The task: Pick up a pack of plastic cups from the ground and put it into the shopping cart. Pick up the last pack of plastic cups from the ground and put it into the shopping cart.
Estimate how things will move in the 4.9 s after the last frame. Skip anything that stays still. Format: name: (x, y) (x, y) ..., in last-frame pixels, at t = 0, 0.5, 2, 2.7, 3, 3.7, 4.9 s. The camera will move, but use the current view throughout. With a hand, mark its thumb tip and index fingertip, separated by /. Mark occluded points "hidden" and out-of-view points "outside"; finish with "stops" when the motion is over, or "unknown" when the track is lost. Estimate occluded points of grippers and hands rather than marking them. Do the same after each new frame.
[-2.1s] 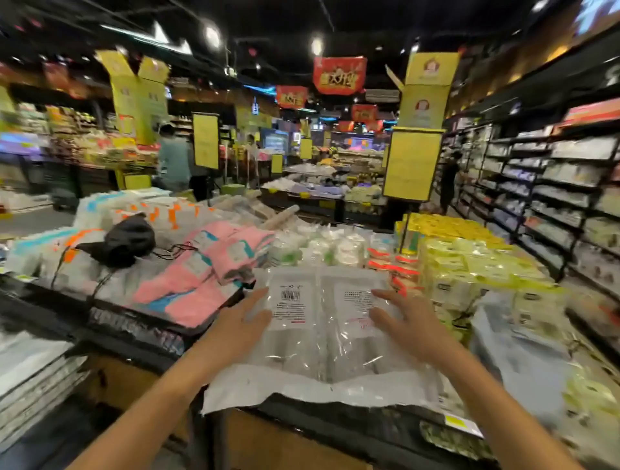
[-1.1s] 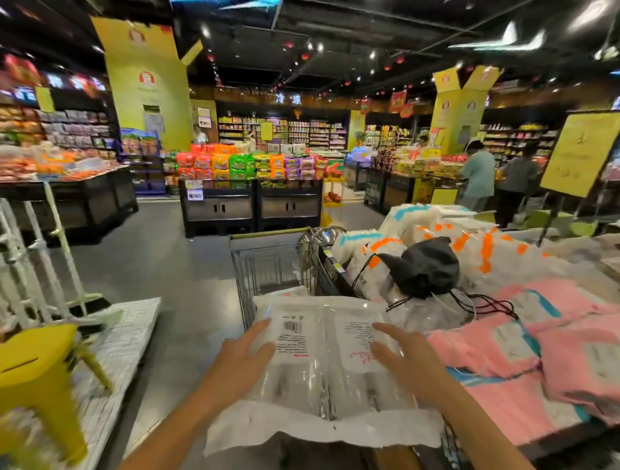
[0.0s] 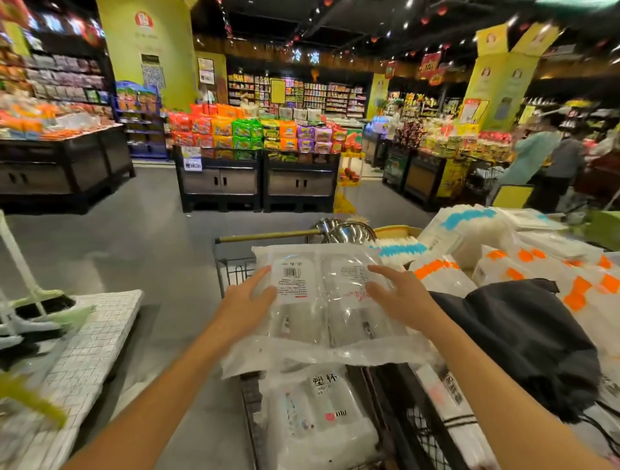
clear pack of plastic cups with barcode label: (321, 305) (297, 274) (287, 287) hidden hidden hidden hidden
left hand: (272, 286)/(270, 262) (267, 275)/(263, 261) (297, 241)/(295, 233) (531, 416)/(553, 383) unknown
right hand: (368, 284)/(367, 267) (322, 271)/(323, 260) (332, 248)/(337, 246) outside unknown

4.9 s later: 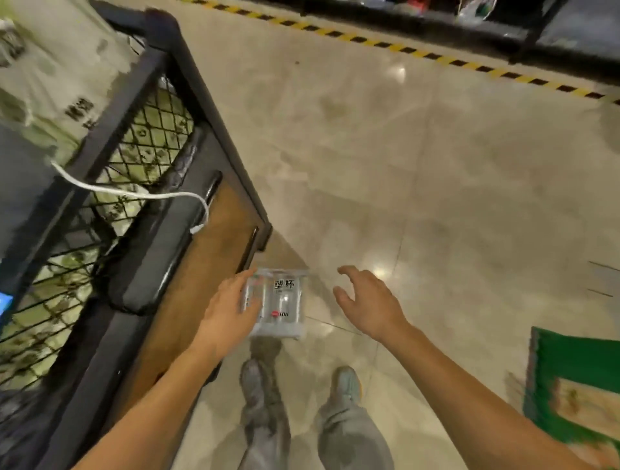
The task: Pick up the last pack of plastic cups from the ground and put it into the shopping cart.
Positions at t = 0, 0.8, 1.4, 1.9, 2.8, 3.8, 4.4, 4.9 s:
clear pack of plastic cups with black lettering: (275, 302) (276, 299) (342, 265) hidden hidden hidden hidden hidden
left hand: (258, 296)/(253, 271) (256, 300)/(250, 286) (300, 269)/(295, 239) unknown
right hand: (336, 285)/(339, 267) (290, 303)/(294, 287) (375, 272)/(384, 238) unknown

